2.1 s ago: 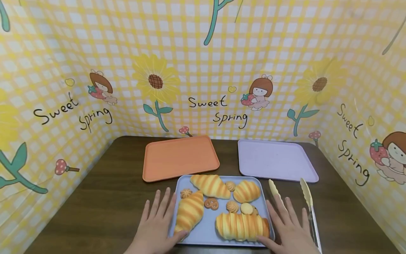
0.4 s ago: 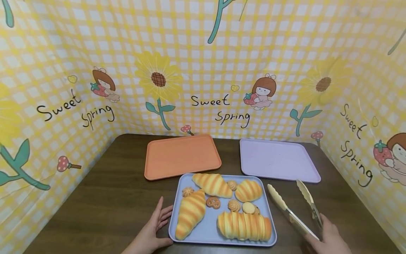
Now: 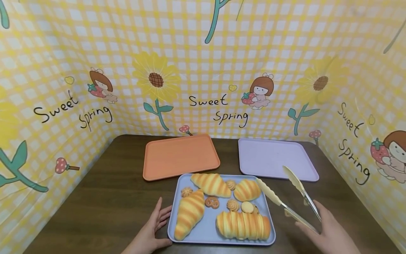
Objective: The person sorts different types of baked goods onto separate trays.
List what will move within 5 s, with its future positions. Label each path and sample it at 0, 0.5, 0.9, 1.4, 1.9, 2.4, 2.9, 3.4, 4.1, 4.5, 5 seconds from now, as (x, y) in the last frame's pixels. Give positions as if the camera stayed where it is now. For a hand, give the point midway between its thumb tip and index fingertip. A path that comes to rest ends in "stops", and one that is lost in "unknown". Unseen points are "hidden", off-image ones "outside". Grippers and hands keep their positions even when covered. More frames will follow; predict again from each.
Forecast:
metal tongs with cream tips: (294, 200) (267, 197) (247, 195) (237, 186) (235, 186) (237, 185) (237, 185) (239, 184) (241, 175) (247, 168) (257, 162)
striped croissant: (211, 185) (211, 185) (211, 185) (211, 185) (211, 185) (210, 183) (210, 184) (212, 183) (216, 168) (222, 156) (236, 149)
right hand: (295, 211) (269, 205) (250, 199) (240, 188) (239, 188) (238, 188) (238, 188) (241, 188) (247, 178) (250, 172) (260, 169)

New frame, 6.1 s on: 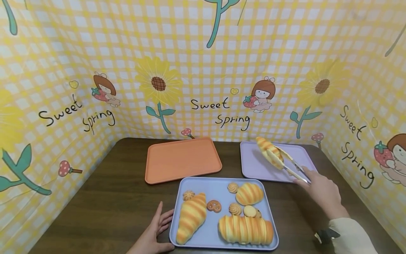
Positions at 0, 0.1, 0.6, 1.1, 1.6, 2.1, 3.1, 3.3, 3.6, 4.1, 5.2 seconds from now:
metal tongs with cream tips: (288, 164) (290, 165) (305, 168) (319, 169) (319, 171) (318, 171) (314, 168) (307, 169) (295, 169) (272, 173) (230, 200)
striped croissant: (270, 152) (273, 153) (287, 154) (301, 155) (303, 159) stops
right hand: (290, 172) (292, 173) (305, 174) (316, 175) (318, 179) (317, 178) (314, 176) (308, 176) (298, 178) (276, 183) (235, 197)

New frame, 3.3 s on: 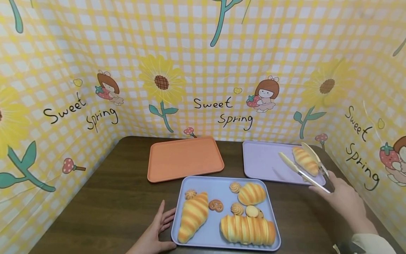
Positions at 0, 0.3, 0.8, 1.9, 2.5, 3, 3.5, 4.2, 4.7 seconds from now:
metal tongs with cream tips: (310, 169) (299, 170) (275, 173) (232, 200) (223, 205) (223, 206) (223, 206) (227, 194) (240, 176)
striped croissant: (194, 217) (194, 217) (194, 217) (194, 217) (194, 217) (193, 215) (194, 215) (196, 198) (213, 169)
right hand: (311, 177) (301, 178) (279, 183) (237, 197) (228, 201) (229, 202) (229, 203) (234, 195) (247, 181)

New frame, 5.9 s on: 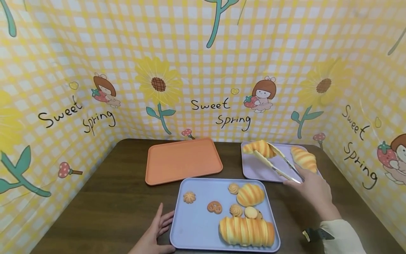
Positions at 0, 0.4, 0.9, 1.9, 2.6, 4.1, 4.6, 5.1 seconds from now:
metal tongs with cream tips: (279, 163) (287, 162) (292, 161) (289, 161) (291, 161) (282, 174) (277, 189) (274, 206)
striped croissant: (261, 148) (271, 149) (277, 149) stops
right hand: (281, 172) (287, 170) (289, 167) (288, 168) (290, 167) (284, 180) (281, 195) (281, 210)

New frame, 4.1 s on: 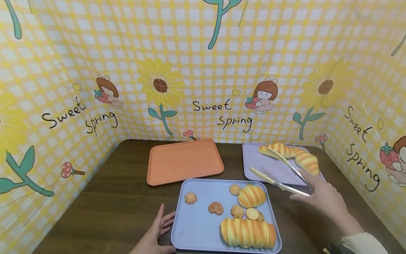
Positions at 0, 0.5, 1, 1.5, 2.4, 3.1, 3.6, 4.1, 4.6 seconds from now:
metal tongs with cream tips: (283, 175) (278, 191) (276, 208) (276, 228) (277, 233) (278, 232) (282, 218) (285, 203) (291, 192)
long ridged bread roll: (249, 234) (249, 234) (249, 234) (249, 234) (248, 233) (250, 231) (256, 216) (259, 200) (265, 188)
right hand: (285, 181) (282, 196) (282, 211) (283, 228) (282, 233) (284, 232) (291, 219) (294, 205) (298, 195)

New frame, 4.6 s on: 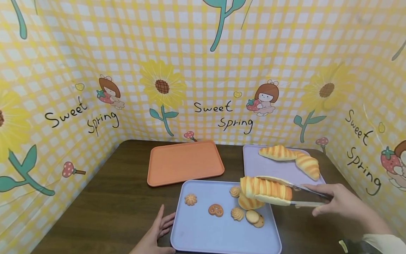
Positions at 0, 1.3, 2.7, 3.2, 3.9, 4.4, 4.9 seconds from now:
metal tongs with cream tips: (292, 194) (300, 172) (301, 175) (299, 175) (286, 179) (277, 190) (274, 198)
long ridged bread roll: (266, 190) (281, 168) stops
right hand: (298, 197) (309, 177) (307, 181) (305, 181) (290, 184) (282, 193) (279, 201)

